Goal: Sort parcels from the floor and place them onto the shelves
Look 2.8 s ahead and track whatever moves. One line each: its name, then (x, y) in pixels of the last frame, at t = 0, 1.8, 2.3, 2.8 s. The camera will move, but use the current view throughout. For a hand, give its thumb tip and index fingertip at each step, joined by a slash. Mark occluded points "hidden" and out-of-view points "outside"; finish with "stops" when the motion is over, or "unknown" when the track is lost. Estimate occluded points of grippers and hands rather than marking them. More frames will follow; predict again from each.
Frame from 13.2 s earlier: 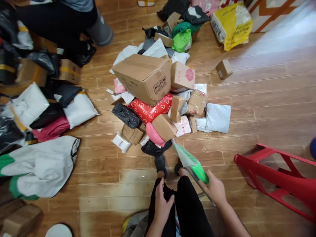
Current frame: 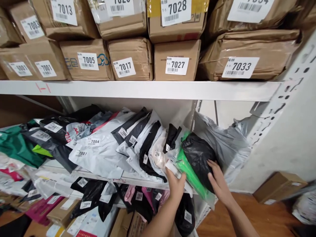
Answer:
green plastic mailer: (192, 172) (192, 172) (192, 172) (190, 152)
bulky black mailer bag: (198, 157) hidden (197, 149) (199, 154)
thin black mailer with white label: (171, 139) (178, 128) (177, 135) (175, 139)
left hand: (180, 172)/(168, 162) (183, 134)/(170, 124) (175, 145)/(173, 136) (190, 143)/(187, 135)

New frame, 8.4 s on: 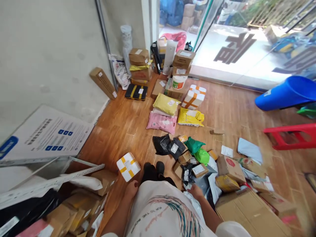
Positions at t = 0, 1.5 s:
glossy black parcel: (161, 144) (169, 132)
left hand: (139, 184)/(142, 183) (168, 130)/(168, 130)
right hand: (188, 190)/(193, 193) (182, 142)/(182, 143)

